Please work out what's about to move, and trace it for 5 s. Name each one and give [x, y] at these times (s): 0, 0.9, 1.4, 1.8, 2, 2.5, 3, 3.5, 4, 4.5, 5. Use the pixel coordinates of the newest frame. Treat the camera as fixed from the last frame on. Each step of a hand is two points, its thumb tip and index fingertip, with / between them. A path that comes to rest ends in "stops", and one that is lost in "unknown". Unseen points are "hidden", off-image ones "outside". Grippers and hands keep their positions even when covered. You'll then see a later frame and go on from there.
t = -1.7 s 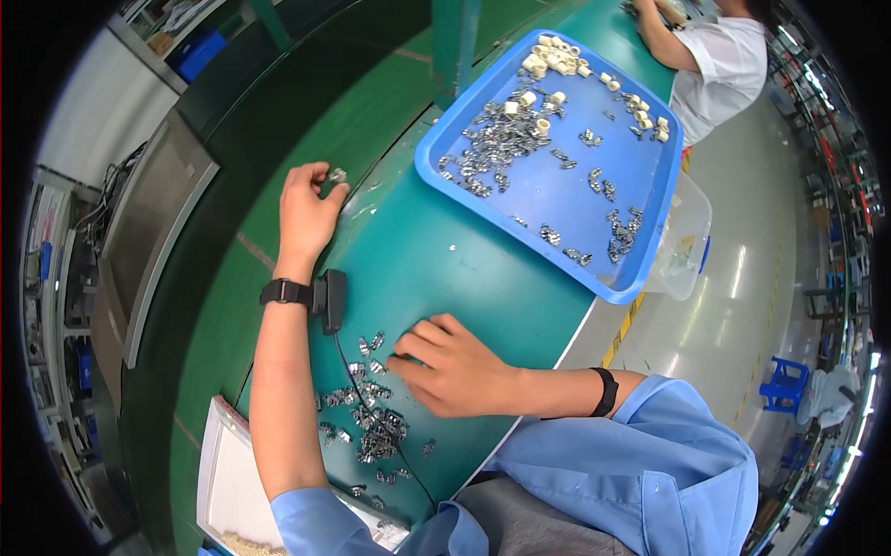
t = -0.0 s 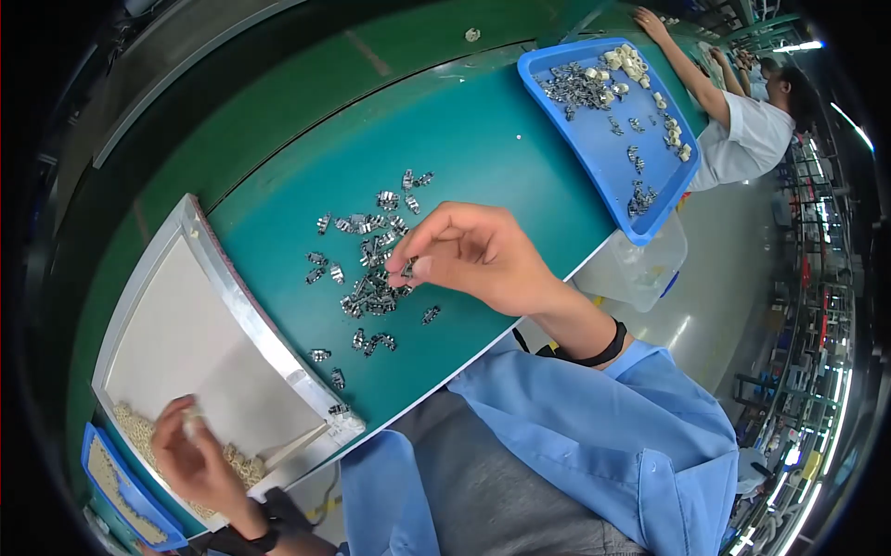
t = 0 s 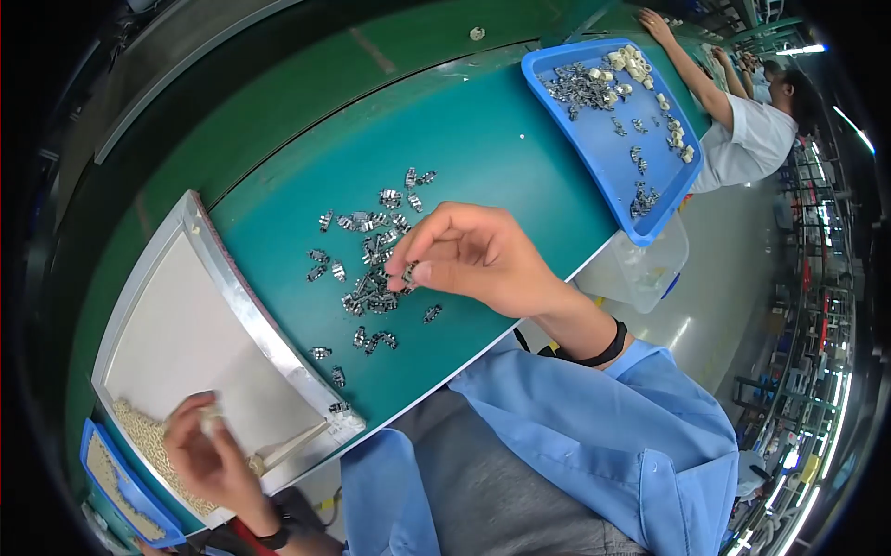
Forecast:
cream plastic socket: [210, 413] [347, 401] [346, 415] [349, 414] [352, 413] [360, 407] [304, 209] [441, 42] [472, 31] stops
small metal clip: [409, 274] [355, 404] [359, 425] [364, 425] [368, 423] [365, 413] [305, 202] [441, 42] [472, 31] stops
left hand: [204, 417]/[190, 409] [360, 391]/[321, 394] [362, 400]/[320, 414] [367, 401]/[323, 415] [373, 402]/[329, 414] [381, 394]/[339, 409] [310, 222]/[296, 204] [437, 50]/[431, 41] [300, 71]/[291, 47] [122, 429]/[116, 426] [124, 414]/[121, 412]
right hand: [421, 273]/[414, 258] [377, 410]/[374, 401] [384, 423]/[381, 419] [395, 432]/[388, 421] [403, 430]/[393, 418] [397, 408]/[391, 403] [444, 250]/[438, 217] [455, 257]/[451, 245] [482, 247]/[479, 238] [489, 209]/[495, 205] [460, 215]/[454, 210]

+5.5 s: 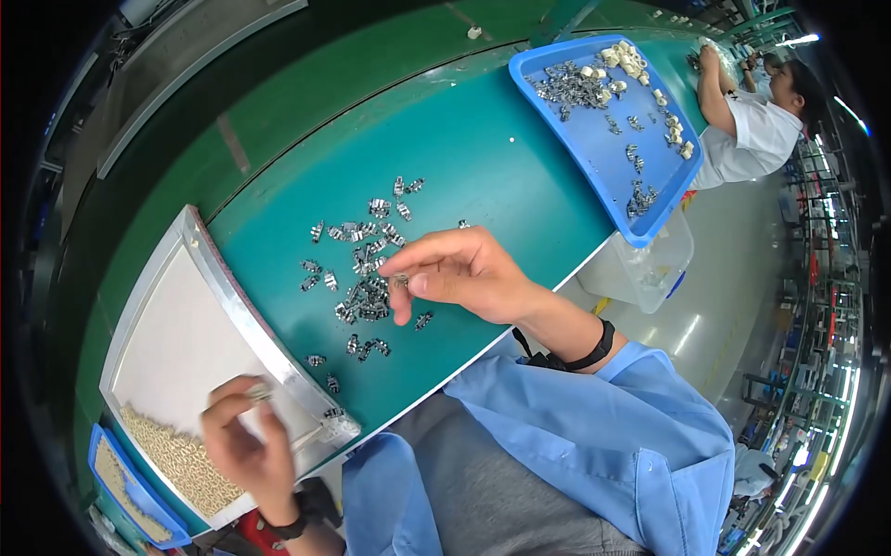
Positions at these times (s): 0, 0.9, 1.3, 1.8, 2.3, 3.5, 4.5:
cream plastic socket: [259, 393] [335, 374] [326, 385] [327, 390] [331, 364] [316, 404] hidden
small metal clip: [401, 281] [352, 376] [350, 387] [340, 379] [331, 352] [337, 413] hidden
left hand: [258, 403]/[244, 397] [357, 375]/[320, 359] [352, 389]/[313, 378] [355, 381]/[312, 381] [353, 379]/[318, 367] [335, 399]/[303, 384] [343, 396]/[316, 387]
right hand: [409, 284]/[387, 270] [369, 382]/[355, 370] [363, 393]/[355, 381] [354, 389]/[349, 371] [358, 356]/[350, 358] [364, 419]/[348, 411] [369, 418]/[353, 406]

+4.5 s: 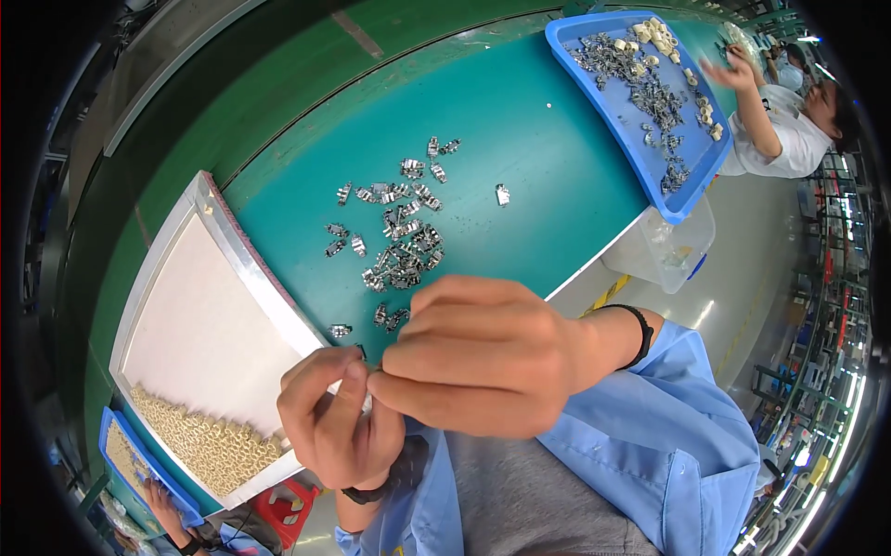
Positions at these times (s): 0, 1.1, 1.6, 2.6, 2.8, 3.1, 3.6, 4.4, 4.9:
small metal clip: hidden hidden hidden hidden hidden hidden [432, 217] [429, 227] [390, 309]
left hand: [380, 367]/[352, 358] [440, 15]/[426, 2] [116, 370]/[121, 357] [137, 389]/[131, 386] [138, 388]/[131, 383] [136, 389]/[129, 383] [137, 392]/[133, 388] [129, 389]/[128, 383] [340, 350]/[313, 335]
right hand: [412, 393]/[397, 379] [428, 239]/[419, 190] [448, 224]/[440, 217] [430, 217]/[417, 207] [430, 219]/[417, 209] [431, 218]/[416, 210] [438, 225]/[441, 213] [436, 240]/[435, 228] [415, 302]/[404, 296]

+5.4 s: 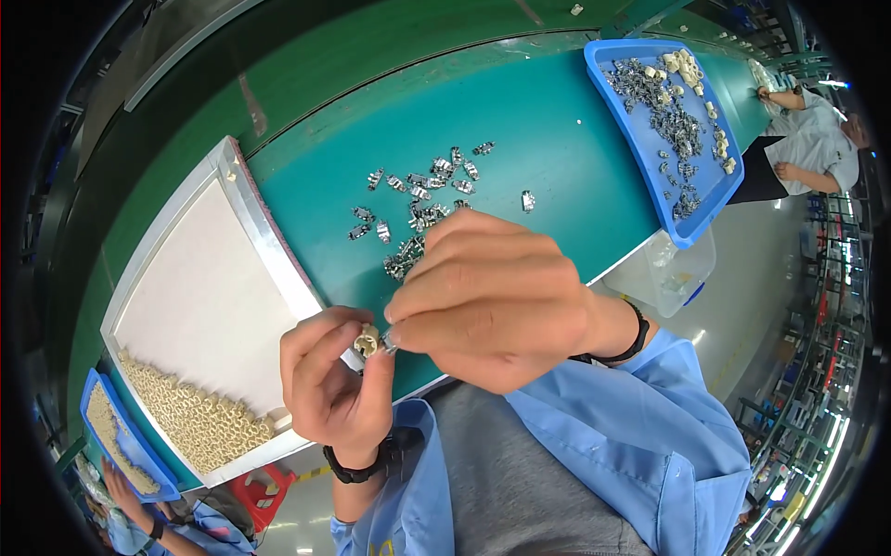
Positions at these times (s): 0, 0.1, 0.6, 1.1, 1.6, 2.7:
cream plastic socket: [368, 341] [368, 339] [365, 357] [377, 370] [363, 297] [520, 21]
small metal clip: [390, 342] [379, 341] [380, 370] [391, 379] [363, 297] [520, 21]
left hand: [381, 341]/[347, 326] [378, 340]/[349, 328] [386, 358]/[324, 359] [402, 366]/[343, 384] [374, 299]/[339, 291] [468, 20]/outside
right hand: [417, 330]/[405, 330] [412, 337]/[399, 338] [420, 388]/[391, 385] [426, 394]/[407, 393] [434, 300]/[405, 262] [524, 188]/[511, 184]

